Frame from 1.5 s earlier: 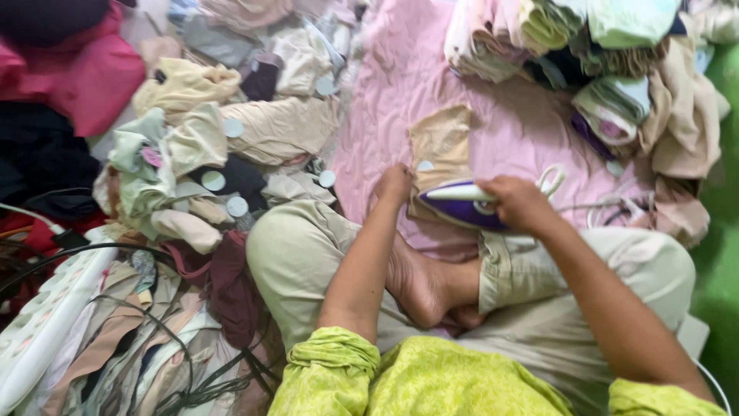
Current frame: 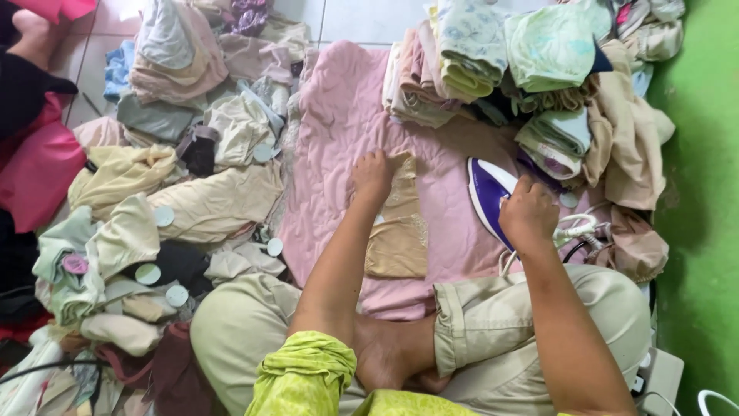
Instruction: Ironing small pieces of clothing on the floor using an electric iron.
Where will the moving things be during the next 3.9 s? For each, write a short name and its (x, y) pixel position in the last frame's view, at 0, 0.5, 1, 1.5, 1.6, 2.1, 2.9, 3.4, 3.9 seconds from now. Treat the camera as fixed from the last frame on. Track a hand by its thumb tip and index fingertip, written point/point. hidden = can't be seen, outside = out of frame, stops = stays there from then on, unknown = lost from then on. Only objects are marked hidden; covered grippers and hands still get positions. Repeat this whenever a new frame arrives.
purple and white electric iron: (499, 201) (498, 206) (490, 205) (477, 208) (466, 211) (424, 245) (433, 243) (417, 250) (425, 245)
small beige garment: (396, 222) (400, 244) (386, 247) stops
left hand: (388, 169)/(380, 160) (401, 224)/(404, 217) (380, 278)/(386, 258) (359, 244)/(351, 237) (358, 248)/(352, 240) (352, 254)/(349, 250) (359, 228)/(358, 221) (354, 226)/(354, 222) (351, 228)/(353, 225)
right hand: (506, 202)/(528, 185) (504, 203)/(525, 189) (495, 204)/(516, 186) (486, 209)/(498, 189) (474, 215)/(483, 189) (437, 249)/(427, 229) (434, 247)/(437, 218) (423, 255)/(420, 232) (426, 240)/(427, 218)

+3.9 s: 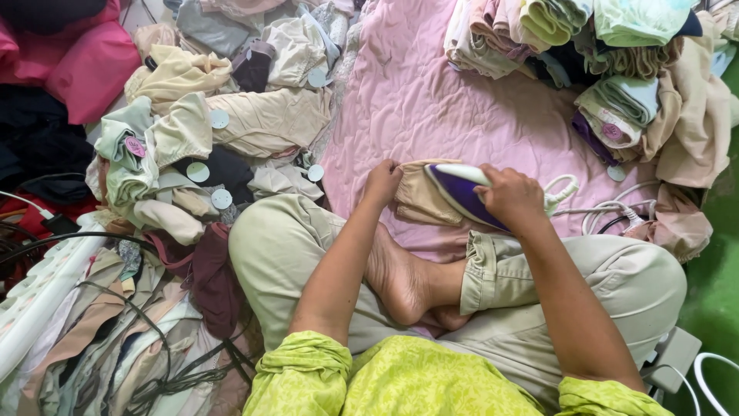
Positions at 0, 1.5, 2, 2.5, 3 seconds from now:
purple and white electric iron: (476, 193) (543, 183) (498, 168) (479, 185) (521, 182)
small beige garment: (427, 193) (455, 193) (447, 188) (444, 191) (453, 194)
left hand: (401, 171)/(400, 170) (440, 224)/(443, 207) (431, 227)/(433, 207) (431, 230)/(429, 213) (433, 216)/(416, 207)
right hand: (478, 188)/(482, 167) (547, 173)/(567, 161) (497, 173)/(502, 151) (480, 189)/(472, 169) (530, 173)/(528, 150)

